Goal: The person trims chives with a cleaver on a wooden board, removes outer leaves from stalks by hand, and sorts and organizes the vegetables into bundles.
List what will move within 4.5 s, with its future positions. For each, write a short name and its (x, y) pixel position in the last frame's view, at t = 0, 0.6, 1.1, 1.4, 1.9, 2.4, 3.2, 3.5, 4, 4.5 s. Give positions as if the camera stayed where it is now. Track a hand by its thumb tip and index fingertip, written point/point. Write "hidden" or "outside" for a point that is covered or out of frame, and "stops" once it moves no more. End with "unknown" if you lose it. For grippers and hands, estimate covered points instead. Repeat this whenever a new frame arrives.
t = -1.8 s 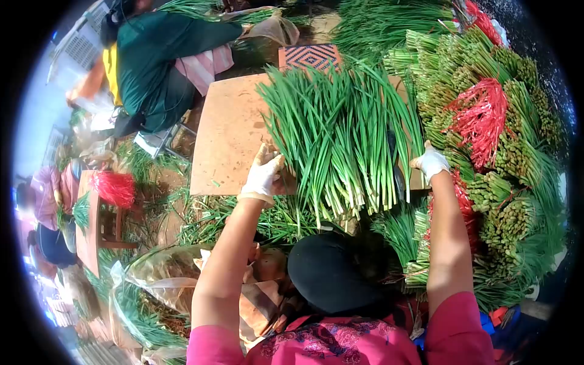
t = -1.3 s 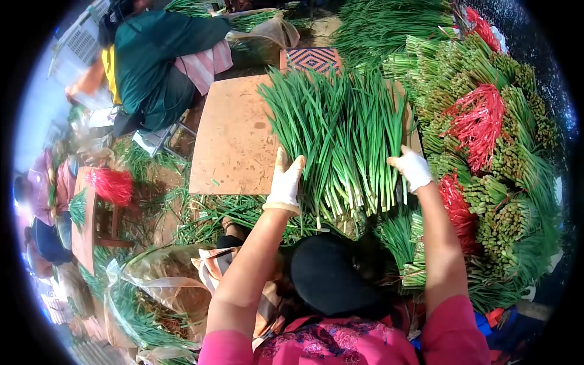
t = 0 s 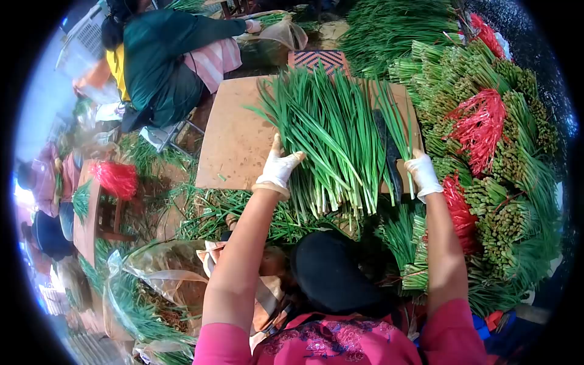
bunch of trimmed green chives: (328, 141) (284, 143) (295, 145) (290, 137) (277, 68) (271, 88) (287, 130) (281, 130) stops
left hand: (301, 152)/(281, 133) (251, 137)/(242, 135) (284, 130)/(268, 137) (279, 131)/(275, 133) (259, 73)/(245, 36) (265, 74)/(261, 57) (283, 144)/(257, 131) (257, 158)/(232, 140) (152, 332)/(145, 326) (161, 348)/(154, 346)
right hand: (406, 162)/(402, 156) (316, 155)/(319, 150) (294, 133)/(319, 134) (285, 134)/(295, 128) (268, 65)/(276, 51) (252, 61)/(263, 42) (313, 154)/(318, 154) (315, 156)/(317, 163) (242, 217)/(240, 217) (147, 327)/(144, 323)

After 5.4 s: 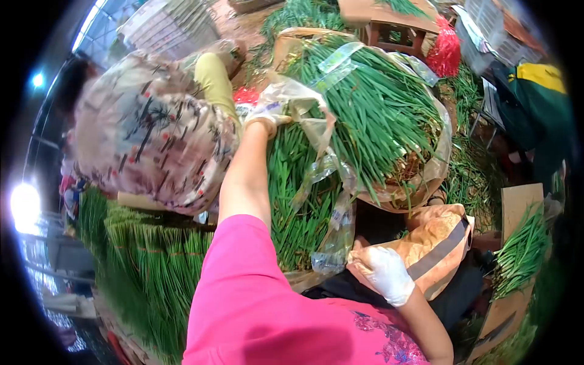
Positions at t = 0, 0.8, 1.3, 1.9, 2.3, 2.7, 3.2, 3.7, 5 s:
bunch of untrimmed chives with muddy roots: (290, 173) (294, 198) (319, 218) (402, 221) (456, 216) (442, 233) (521, 246) (497, 296) (420, 237)
left hand: (291, 118)/(272, 110) (287, 185)/(282, 161) (323, 207)/(319, 178) (288, 157)/(277, 145) (314, 162)/(309, 140) (493, 273)/(520, 227) (446, 312)/(462, 279) (484, 261)/(485, 267) (359, 265)/(364, 240)
right hand: (358, 263)/(358, 259) (324, 214)/(335, 185) (335, 199)/(344, 177) (479, 196)/(478, 183) (541, 212)/(538, 201) (518, 227)/(525, 212) unknown

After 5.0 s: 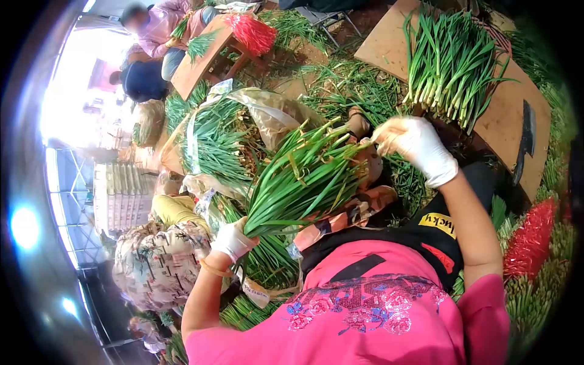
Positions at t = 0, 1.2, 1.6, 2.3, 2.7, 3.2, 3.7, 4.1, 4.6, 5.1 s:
bunch of untrimmed chives with muddy roots: (301, 178) (302, 212) (309, 205) (301, 215) (309, 208) (315, 207) (316, 204) (327, 207) (323, 199) (307, 197)
left hand: (258, 239)/(251, 222) (239, 244)/(250, 217) (237, 240)/(249, 212) (243, 240)/(258, 218) (252, 247)/(263, 222) (268, 251)/(272, 221) (269, 250)/(272, 221) (289, 258)/(282, 239) (297, 264)/(296, 250) (291, 259)/(289, 243)
right hand: (384, 135)/(379, 137) (347, 189)/(359, 189) (453, 109)/(443, 103) (347, 146)/(347, 149) (369, 183)/(375, 176) (373, 164)/(374, 163) (370, 164)/(374, 168) (363, 141)/(363, 137) (469, 38)/(459, 28) (349, 161)/(345, 157)

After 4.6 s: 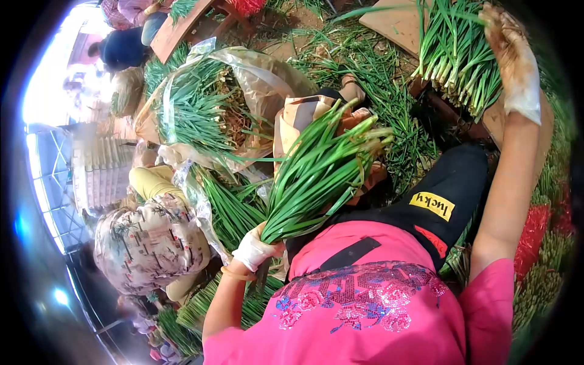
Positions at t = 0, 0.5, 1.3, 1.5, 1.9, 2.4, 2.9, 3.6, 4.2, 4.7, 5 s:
bunch of untrimmed chives with muddy roots: (315, 173) (300, 172) (306, 169) (298, 173) (311, 169) (301, 178) (307, 172) (263, 191) stops
single chive stalk with loose leaves: hidden hidden hidden hidden (346, 69) (414, 8) (414, 31) (264, 71) (107, 115) (189, 45) outside
left hand: (284, 247)/(283, 230) (279, 242)/(276, 223) (289, 250)/(291, 239) (291, 249)/(291, 239) (280, 244)/(284, 231) (273, 256)/(276, 243) (275, 251)/(271, 233) (183, 83)/(202, 74) (49, 127)/(58, 100) outside outside
right hand: (504, 30)/(494, 17) (351, 133)/(347, 128) (348, 139)/(352, 136) (326, 164)/(332, 159) (404, 39)/(388, 49) outside/(431, 3) outside (328, 111)/(329, 115) (371, 100)/(378, 99) (285, 31)/(280, 27) outside

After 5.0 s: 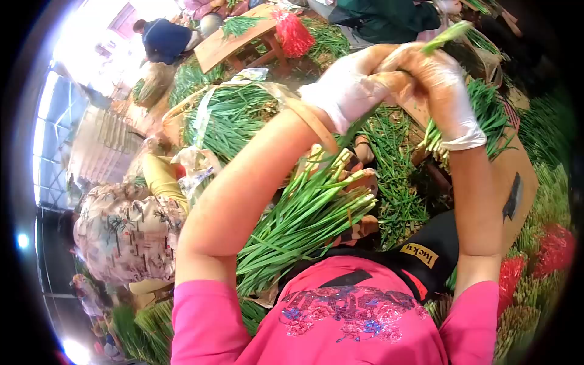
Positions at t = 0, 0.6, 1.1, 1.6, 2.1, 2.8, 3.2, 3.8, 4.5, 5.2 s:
bunch of untrimmed chives with muddy roots: (301, 214) (301, 214) (316, 206) (309, 210) (305, 216) (302, 218) (306, 219) (313, 213) (310, 209) (288, 225)
left hand: (396, 84)/(399, 68) (287, 181)/(283, 159) (322, 218)/(310, 193) (335, 230)/(334, 208) (336, 232)/(337, 208) (338, 231)/(337, 209) (342, 235)/(338, 204) (336, 227)/(334, 191) (333, 226)/(324, 190) (333, 233)/(328, 198)
right hand: (416, 48)/(402, 56) (462, 125)/(461, 102) (350, 172)/(347, 169) (379, 167)/(376, 164) (370, 153)/(371, 152) (355, 209)/(350, 197) (365, 179)/(363, 181) (371, 222)/(373, 241) (355, 222)/(354, 228) (428, 201)/(435, 188)

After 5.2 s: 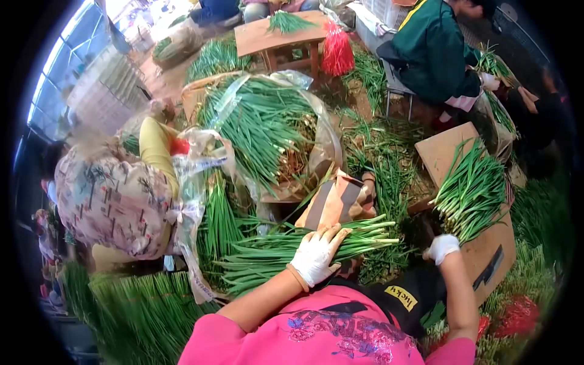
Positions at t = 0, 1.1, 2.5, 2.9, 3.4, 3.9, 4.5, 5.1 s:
bunch of untrimmed chives with muddy roots: (310, 248) (328, 227) (328, 230) (338, 230) (322, 214) (329, 216) (324, 216) (322, 212)
left hand: (338, 264)/(346, 230) (328, 247)/(321, 207) (331, 231)/(320, 201) (341, 257)/(339, 207) (313, 229)/(320, 216) (333, 233)/(317, 193) (321, 226)/(314, 203) (318, 222)/(313, 199)
right hand: (425, 253)/(434, 243) (394, 222)/(390, 216) (380, 264)/(374, 275) (367, 230)/(363, 222) (372, 210)/(377, 193) (355, 198)/(356, 197) (403, 191)/(404, 179) (395, 158)/(392, 155)

